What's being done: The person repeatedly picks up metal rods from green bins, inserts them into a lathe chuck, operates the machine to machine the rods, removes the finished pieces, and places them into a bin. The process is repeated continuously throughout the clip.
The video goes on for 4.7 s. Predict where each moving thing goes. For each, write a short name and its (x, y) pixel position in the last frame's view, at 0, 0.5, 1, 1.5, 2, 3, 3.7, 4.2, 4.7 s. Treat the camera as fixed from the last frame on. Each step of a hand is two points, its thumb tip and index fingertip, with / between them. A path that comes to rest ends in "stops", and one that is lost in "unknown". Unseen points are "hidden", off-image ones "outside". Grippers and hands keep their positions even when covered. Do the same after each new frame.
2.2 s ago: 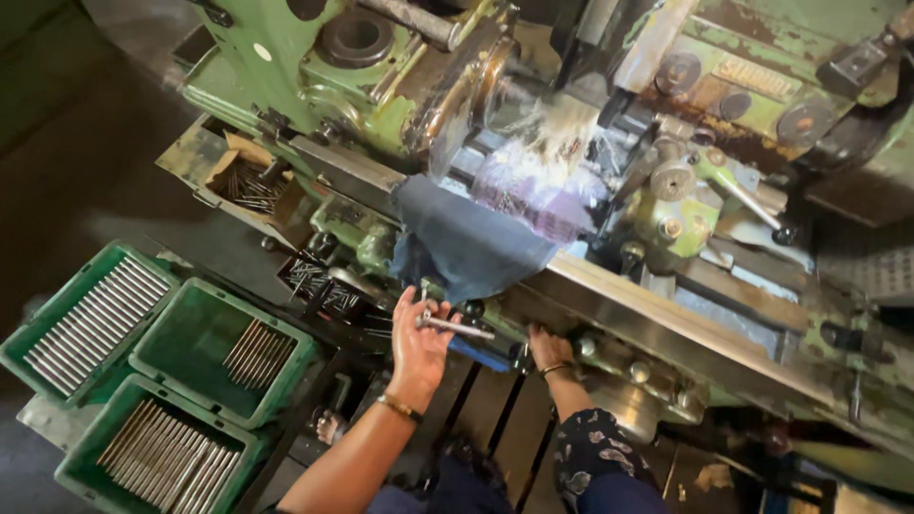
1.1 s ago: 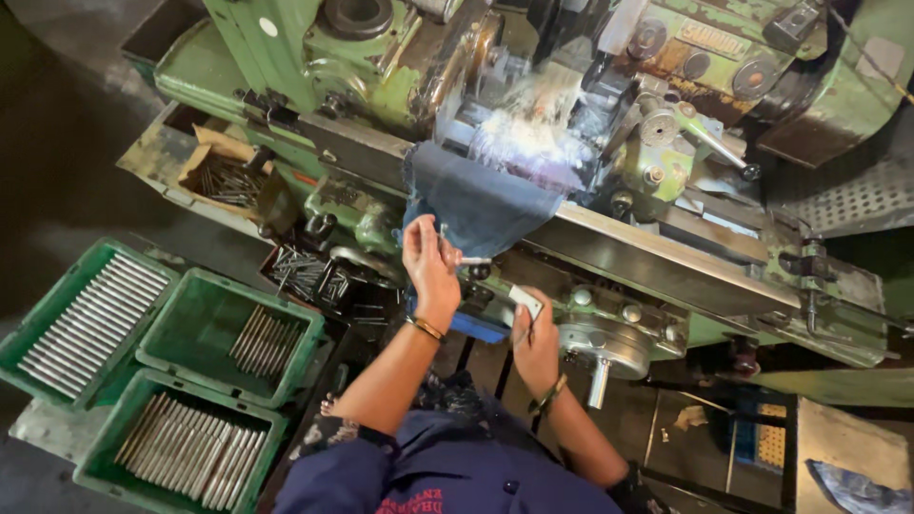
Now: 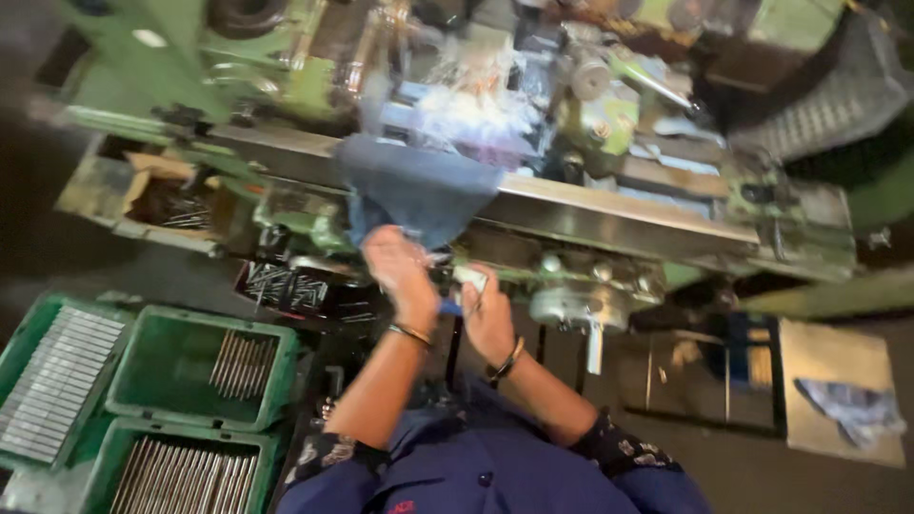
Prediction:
steel rod: (431, 257) (408, 319) (449, 315) (458, 311) (475, 311) (417, 290) (336, 306) (264, 298) (294, 337)
metal ring clamp with screw: (390, 281) (376, 313) (399, 300) (421, 287) (441, 285) (419, 285) (341, 303) (280, 292) (349, 285)
flat metal snap gauge: (470, 278) (533, 274) hidden hidden hidden hidden hidden hidden hidden
left hand: (387, 239)/(389, 237) (363, 289)/(365, 302) (430, 291)/(413, 287) (439, 283)/(420, 275) (453, 277)/(440, 274) (435, 275)/(419, 282) (353, 285)/(344, 304) (277, 283)/(276, 289) (294, 335)/(287, 323)
right hand: (470, 287)/(472, 271) (525, 271)/(528, 263) (607, 310)/(621, 306) (605, 325)/(610, 315) (611, 327)/(611, 312) (450, 260)/(440, 279) (375, 280)/(375, 294) (320, 281)/(316, 283) (367, 287)/(368, 285)

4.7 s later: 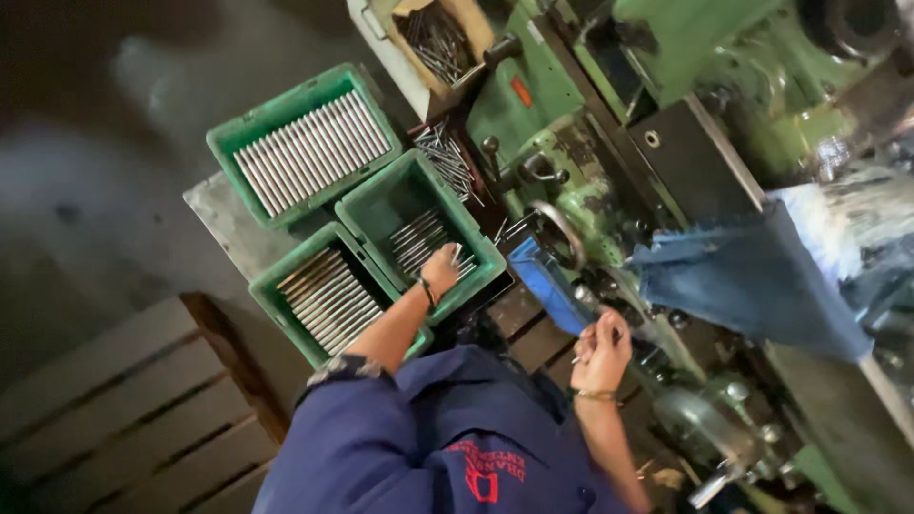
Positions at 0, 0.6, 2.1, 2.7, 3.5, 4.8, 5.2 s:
steel rod: (457, 260) (477, 264) hidden hidden hidden hidden hidden
steel rod: hidden hidden (592, 332) (706, 415) hidden (763, 441) (636, 414)
metal ring clamp with screw: (587, 296) (587, 309) (664, 300) (733, 414) (767, 467) (774, 448) (620, 382)
left hand: (460, 259)/(460, 241) (470, 270)/(476, 249) (623, 259)/(646, 274) (736, 379)/(746, 403) (775, 445)/(761, 444) (802, 462)/(778, 451) (625, 375)/(631, 383)
right hand: (610, 317)/(605, 312) (612, 323)/(609, 317) (696, 328)/(685, 316) (745, 445)/(746, 434) (776, 486)/(754, 482) (811, 472)/(807, 469) (849, 481)/(843, 474)

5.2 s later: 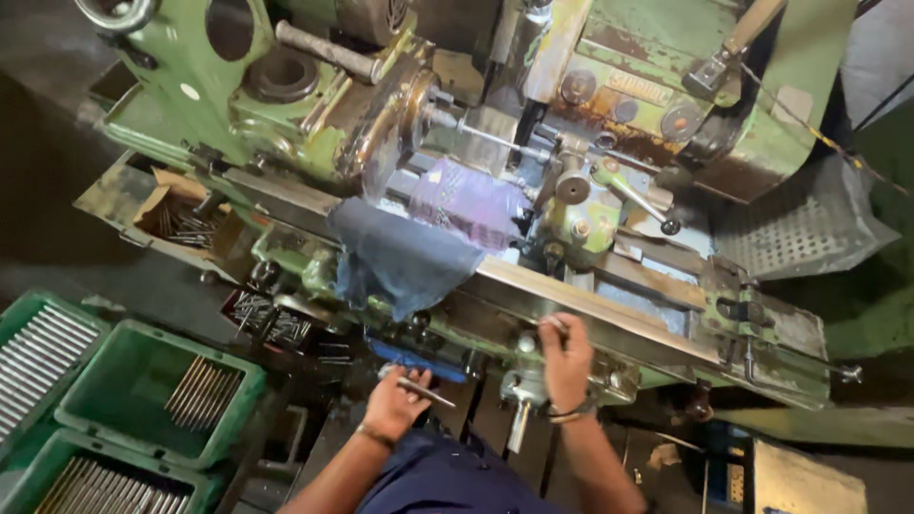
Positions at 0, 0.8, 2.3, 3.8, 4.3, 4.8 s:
steel rod: (491, 137) (488, 155) (485, 193) (469, 178) (414, 315) (408, 349)
steel rod: (424, 391) hidden (488, 157) (483, 127) stops
metal ring clamp with screw: (388, 373) hidden (462, 140) (460, 109) (460, 109) hidden
metal ring clamp with screw: (461, 126) (461, 149) hidden (442, 145) (408, 271) (410, 350)
tailstock lever with black knob: (637, 200) (619, 215) (619, 208) (615, 184) stops
small metal control lever: hidden hidden hidden (612, 363) (598, 356) (597, 377)
left hand: (398, 365)/(407, 368) (479, 135)/(481, 147) (483, 150)/(484, 157) (461, 150)/(461, 140) (419, 279)/(423, 268) (428, 351)/(415, 344)
right hand: (547, 328)/(548, 327) (644, 233)/(650, 237) (641, 229)/(647, 246) (613, 375)/(625, 367) (596, 356)/(605, 352) (454, 344)/(438, 345)

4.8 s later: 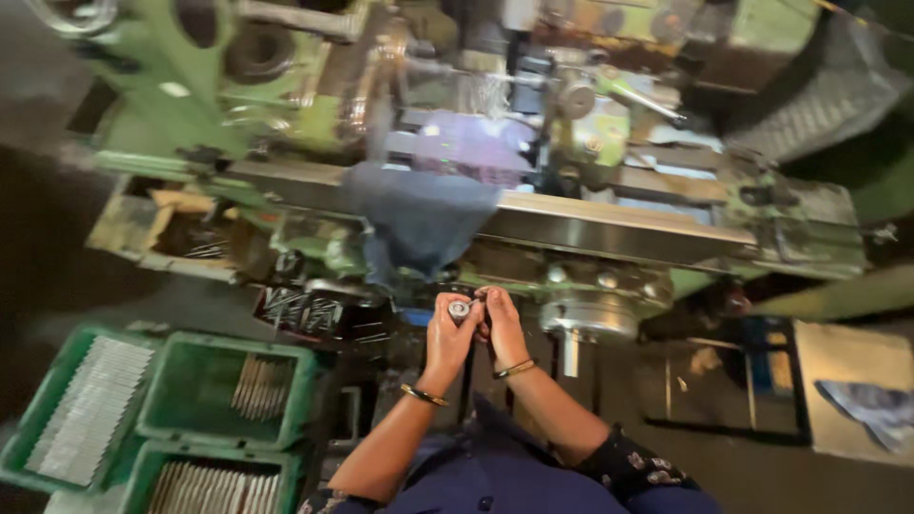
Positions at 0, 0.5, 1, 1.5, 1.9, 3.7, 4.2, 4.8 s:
steel rod: (458, 308) (343, 343) (298, 334) (309, 322) (285, 352) hidden hidden hidden
steel rod: hidden hidden hidden hidden hidden (273, 334) (397, 313) (434, 300)
metal ring clamp with screw: (458, 308) (351, 341) (300, 334) (313, 320) (337, 318) (335, 316) (399, 302) (437, 298)
left hand: (477, 306)/(463, 302) (367, 327)/(341, 338) (314, 314)/(308, 330) (314, 331)/(314, 324) (286, 361)/(288, 344) (230, 287)/(258, 299) (379, 287)/(415, 291) (422, 287)/(445, 297)
right hand: (498, 293)/(483, 297) (382, 317)/(379, 336) (339, 319)/(338, 329) (339, 315)/(340, 315) (354, 323)/(356, 322) (356, 324)/(357, 321) (418, 315)/(416, 309) (468, 312)/(455, 312)

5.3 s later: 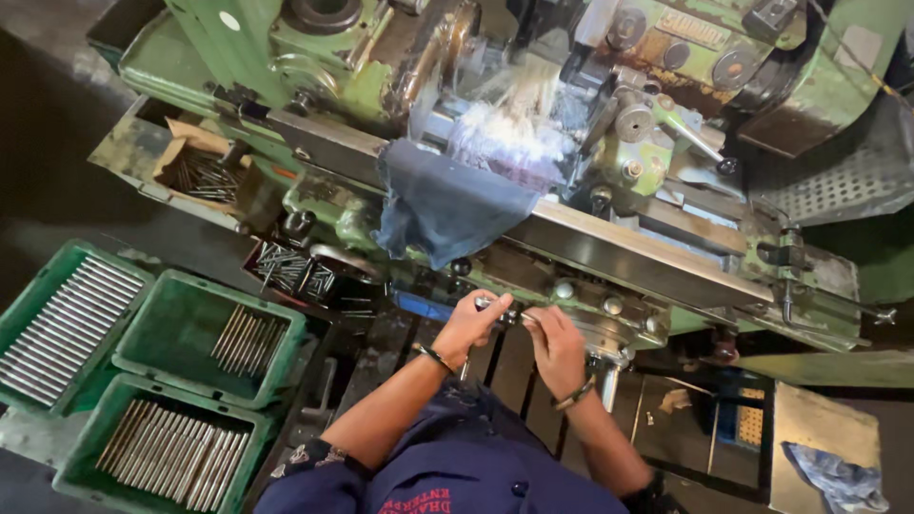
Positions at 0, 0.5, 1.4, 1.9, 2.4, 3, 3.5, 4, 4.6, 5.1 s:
steel rod: hidden hidden hidden hidden hidden (523, 94) (538, 108) stops
steel rod: (473, 340) (495, 355) (538, 288) (449, 343) (471, 221) (534, 118) (536, 117) (535, 118) hidden hidden
metal ring clamp with screw: (486, 304) (504, 310) (542, 287) (421, 322) (439, 189) (502, 101) hidden hidden hidden hidden
tailstock lever with black knob: (694, 140) (694, 140) (694, 140) (694, 140) (694, 140) (672, 155) stops
left hand: (508, 298)/(499, 309) (519, 297)/(507, 318) (567, 298)/(549, 290) (433, 318)/(442, 320) (463, 212)/(465, 208) (523, 100)/(525, 113) (529, 103)/(531, 113) stops
right hand: (530, 323)/(531, 316) (536, 326)/(540, 314) (578, 305)/(580, 307) (589, 291)/(585, 291) (638, 255)/(633, 245) (699, 162)/(705, 167) (695, 173)/(701, 171) stops

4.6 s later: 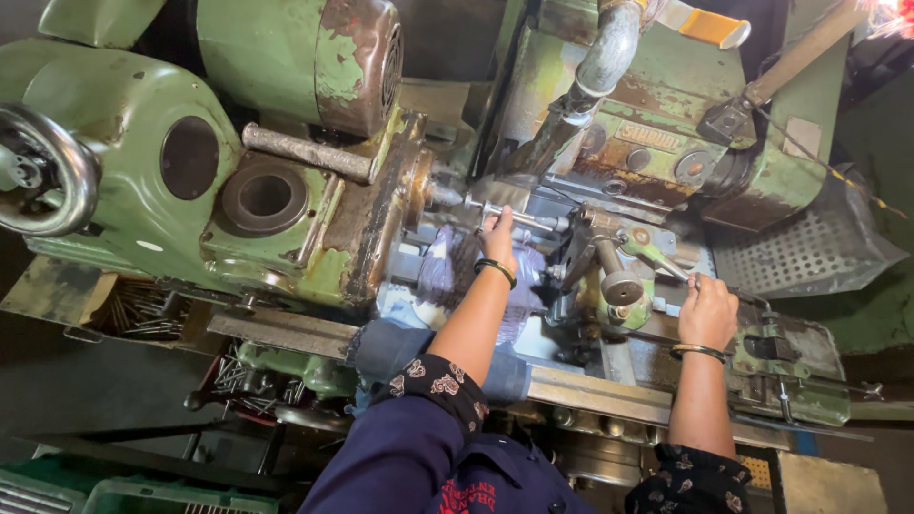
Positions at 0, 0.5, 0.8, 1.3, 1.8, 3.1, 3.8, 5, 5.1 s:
steel rod: (520, 216) (518, 214) (517, 213) (498, 246) hidden (500, 236) (495, 467) (301, 487) (285, 484)
steel rod: hidden hidden hidden (501, 213) (502, 207) (511, 207) (539, 243) hidden hidden
metal ring clamp with screw: (470, 201) (470, 200) (470, 202) hidden hidden (476, 224) (504, 455) outside outside
left hand: (506, 207)/(509, 216) (506, 206)/(508, 215) (501, 202)/(505, 210) (493, 201)/(494, 206) (489, 199)/(490, 203) (496, 207)/(485, 198) (507, 427)/(488, 402) (327, 467)/(311, 480) (308, 459)/(304, 471)
right hand: (691, 281)/(695, 278) (692, 282)/(696, 279) (691, 281)/(695, 279) (679, 289)/(684, 297) (684, 284)/(690, 288) (700, 431)/(702, 422) (667, 415)/(663, 410) (355, 455)/(348, 468) (341, 459)/(336, 464)

